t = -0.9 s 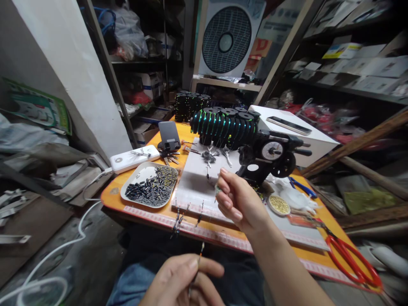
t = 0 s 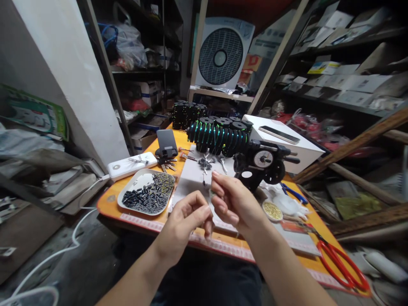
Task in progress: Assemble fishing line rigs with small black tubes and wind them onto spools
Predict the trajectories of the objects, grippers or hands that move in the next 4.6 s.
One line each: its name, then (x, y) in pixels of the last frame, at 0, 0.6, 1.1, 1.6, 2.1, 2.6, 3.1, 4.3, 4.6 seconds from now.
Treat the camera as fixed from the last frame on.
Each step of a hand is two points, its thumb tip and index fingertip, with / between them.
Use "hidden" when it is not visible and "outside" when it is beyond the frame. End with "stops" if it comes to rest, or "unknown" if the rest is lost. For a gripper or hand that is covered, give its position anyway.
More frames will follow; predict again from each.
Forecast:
fishing line rig with black tube: (210, 204) (195, 229) (196, 230) (196, 224) (190, 233) (190, 233) (190, 233) hidden hidden
fishing line rig with black tube: hidden hidden hidden hidden (206, 179) (221, 202) (214, 239) (213, 210) (217, 203)
left hand: (211, 205)/(207, 219) (203, 243)/(205, 261) (198, 228)/(202, 239) (200, 233)/(201, 244) (199, 241)/(187, 213) (221, 208)/(226, 200) (208, 235)/(216, 260) (211, 206)/(222, 207) (220, 204)/(222, 222)
right hand: (212, 171)/(220, 196) (213, 172)/(220, 194) (215, 171)/(221, 193) (216, 168)/(208, 175) (207, 162)/(206, 170) (227, 178)/(226, 197) (223, 184)/(227, 203) (220, 184)/(208, 195) (219, 185)/(209, 194)

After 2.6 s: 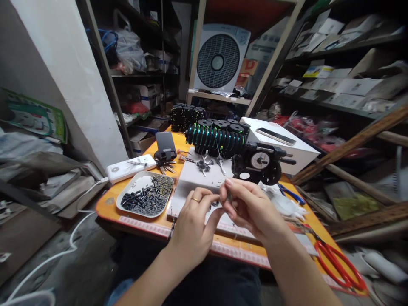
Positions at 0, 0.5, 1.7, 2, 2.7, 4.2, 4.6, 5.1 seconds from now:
fishing line rig with black tube: (219, 202) (212, 240) (211, 211) (215, 204) (207, 240) (203, 218) (221, 191) (209, 242)
left hand: (219, 208)/(223, 201) (206, 235)/(215, 260) (208, 206)/(220, 207) (218, 205)/(220, 222) (208, 232)/(217, 257) (211, 221)/(211, 195) (222, 192)/(227, 189) (212, 228)/(211, 245)
right hand: (225, 178)/(223, 198) (220, 185)/(225, 203) (217, 185)/(206, 196) (216, 185)/(207, 195) (219, 179)/(227, 198) (222, 176)/(207, 190) (223, 174)/(209, 188) (218, 177)/(220, 195)

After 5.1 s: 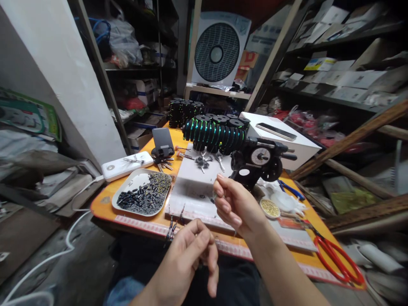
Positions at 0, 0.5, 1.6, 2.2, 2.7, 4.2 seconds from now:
fishing line rig with black tube: (208, 242) (209, 255) hidden hidden hidden hidden
fishing line rig with black tube: hidden hidden (196, 218) (214, 245) (204, 293) (209, 251)
left hand: (211, 227)/(210, 245) (207, 237)/(212, 255) (197, 224)/(204, 207) (209, 243)/(221, 282) (204, 261)/(224, 304) (207, 243)/(225, 262)
right hand: (217, 175)/(219, 194) (217, 175)/(218, 195) (226, 173)/(223, 191) (221, 188)/(227, 209) (223, 189)/(229, 209) (224, 183)/(233, 209)

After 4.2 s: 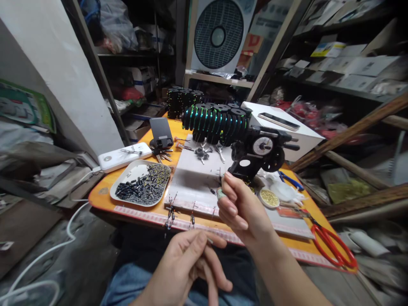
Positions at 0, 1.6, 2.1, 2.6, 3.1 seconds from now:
fishing line rig with black tube: (209, 241) (190, 270) (189, 273) (197, 262) (213, 216)
right hand: (225, 173)/(234, 199) (196, 247)/(195, 255) (200, 243)/(199, 253) (206, 237)/(202, 250) (237, 208)/(227, 205)

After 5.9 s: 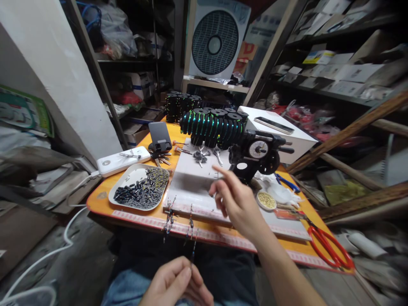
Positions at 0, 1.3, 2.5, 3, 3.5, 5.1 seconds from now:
fishing line rig with black tube: hidden (216, 245) (222, 213) (209, 230) (202, 236) (206, 256)
right hand: (215, 183)/(208, 173) (222, 185)/(228, 208) (224, 186)/(211, 197) (219, 183)/(226, 208) (218, 185)/(226, 209) (222, 187)/(230, 211)

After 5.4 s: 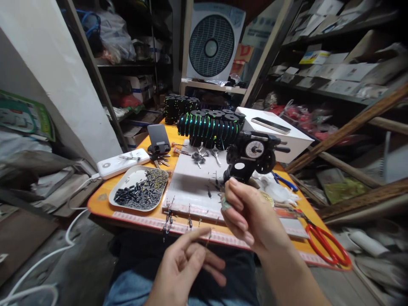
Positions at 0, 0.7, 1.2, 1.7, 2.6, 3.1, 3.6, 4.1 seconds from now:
fishing line rig with black tube: (208, 241) (223, 218) (199, 228) (200, 245) (198, 232) (192, 248) (195, 241) (198, 232)
fishing line rig with black tube: hidden hidden hidden hidden hidden (217, 181) (225, 207) (209, 271)
left hand: (206, 245)/(211, 237) (226, 212)/(225, 222) (211, 239)/(213, 255) (199, 242)/(204, 257) (199, 248)/(209, 251) (198, 254)/(192, 224) (224, 213)/(235, 215) (210, 244)/(231, 276)
right hand: (227, 179)/(237, 208) (229, 172)/(240, 203) (218, 180)/(228, 203) (202, 239)/(201, 241) (221, 197)/(213, 193) (215, 157)/(215, 167) (233, 181)/(231, 200) (225, 184)/(229, 205)

